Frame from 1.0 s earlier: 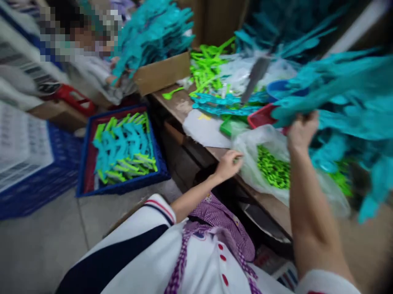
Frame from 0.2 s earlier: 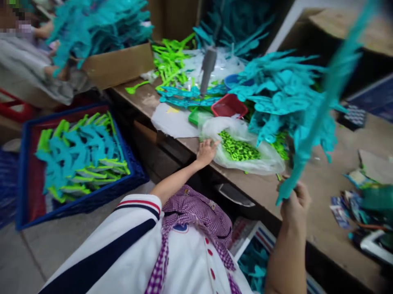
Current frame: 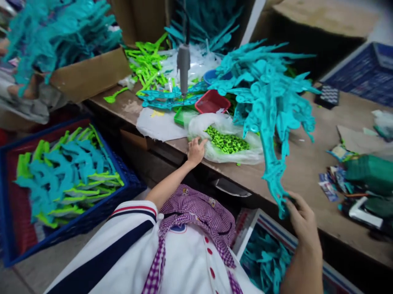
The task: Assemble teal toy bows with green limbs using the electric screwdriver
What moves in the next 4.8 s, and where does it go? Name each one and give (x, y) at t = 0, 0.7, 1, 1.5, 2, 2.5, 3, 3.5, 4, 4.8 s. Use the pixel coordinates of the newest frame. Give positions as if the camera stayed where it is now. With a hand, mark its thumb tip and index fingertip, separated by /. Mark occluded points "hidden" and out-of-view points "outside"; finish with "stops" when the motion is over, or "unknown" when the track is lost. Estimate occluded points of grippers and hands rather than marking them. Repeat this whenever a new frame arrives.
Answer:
teal toy bow half: (270, 143) (281, 211) (268, 188) (274, 186) (274, 186) (274, 186) (273, 182) (274, 183) (274, 186) (276, 187)
small green plastic peg: hidden hidden hidden hidden hidden hidden (229, 159) (227, 161) (227, 160) (309, 194)
left hand: (202, 145)/(205, 140) (202, 151)/(201, 146) (212, 152)/(214, 147) (219, 145)/(220, 145) (227, 145)/(225, 146) (238, 163)/(237, 165) (234, 167)/(234, 165) (232, 167)/(233, 166) (234, 167)/(235, 165) (276, 192)/(279, 183)
right hand: (284, 200)/(282, 196) (317, 221)/(316, 225) (292, 191)/(292, 190) (261, 171)/(257, 168) (231, 145)/(228, 141) (252, 167)/(250, 170) (246, 168)/(243, 168) (242, 167)/(238, 167) (241, 167)/(237, 166) (309, 190)/(306, 188)

